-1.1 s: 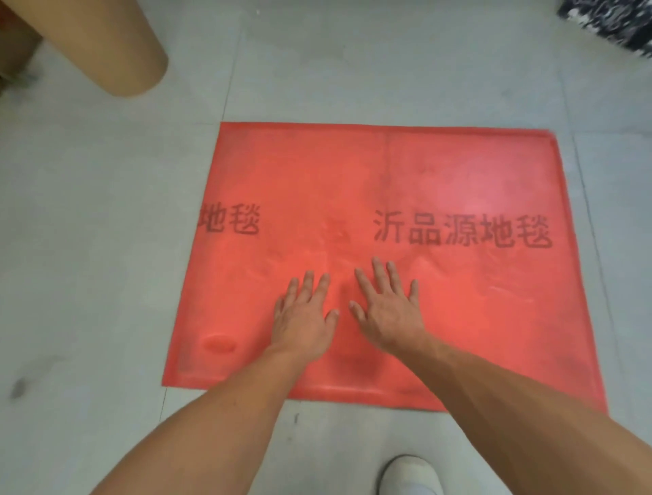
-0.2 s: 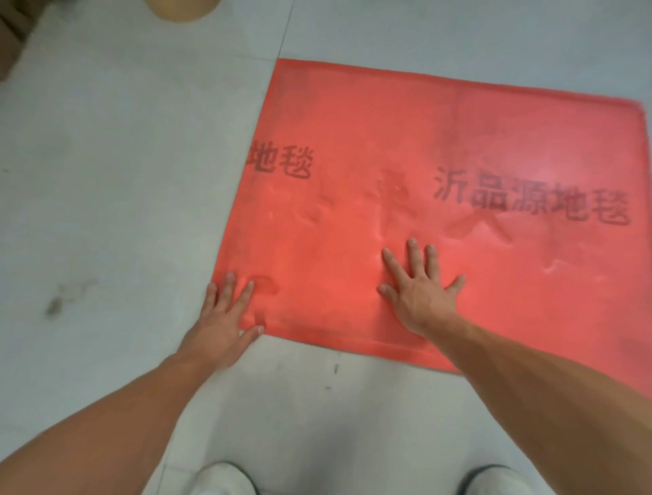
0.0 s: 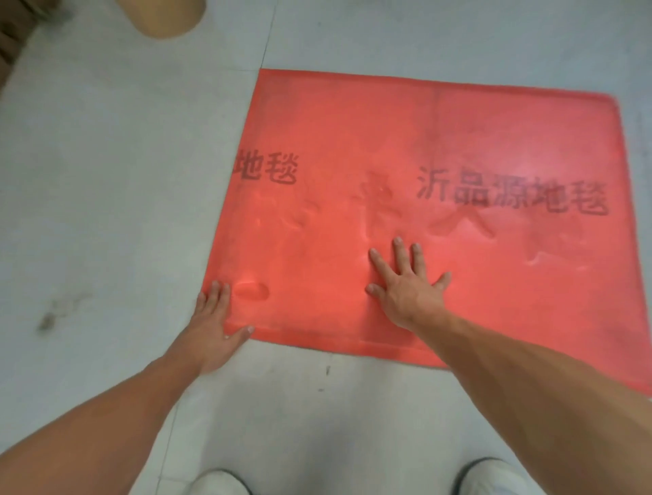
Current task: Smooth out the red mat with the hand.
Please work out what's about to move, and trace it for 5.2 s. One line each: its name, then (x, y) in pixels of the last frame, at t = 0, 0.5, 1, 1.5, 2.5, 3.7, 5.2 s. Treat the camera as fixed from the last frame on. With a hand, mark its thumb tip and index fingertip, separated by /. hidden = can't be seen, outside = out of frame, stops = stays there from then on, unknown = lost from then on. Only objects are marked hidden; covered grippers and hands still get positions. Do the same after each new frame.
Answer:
left hand: (250, 325)/(220, 283) (242, 333)/(209, 301) (270, 308)/(247, 277) (268, 302)/(247, 276) (333, 308)/(318, 265) (460, 327)/(472, 284) (495, 338)/(500, 303)
right hand: (369, 282)/(373, 247) (370, 283)/(374, 248) (371, 283)/(374, 249) (370, 283)/(373, 248) (441, 334)/(461, 281) (518, 355)/(566, 305) (571, 371)/outside

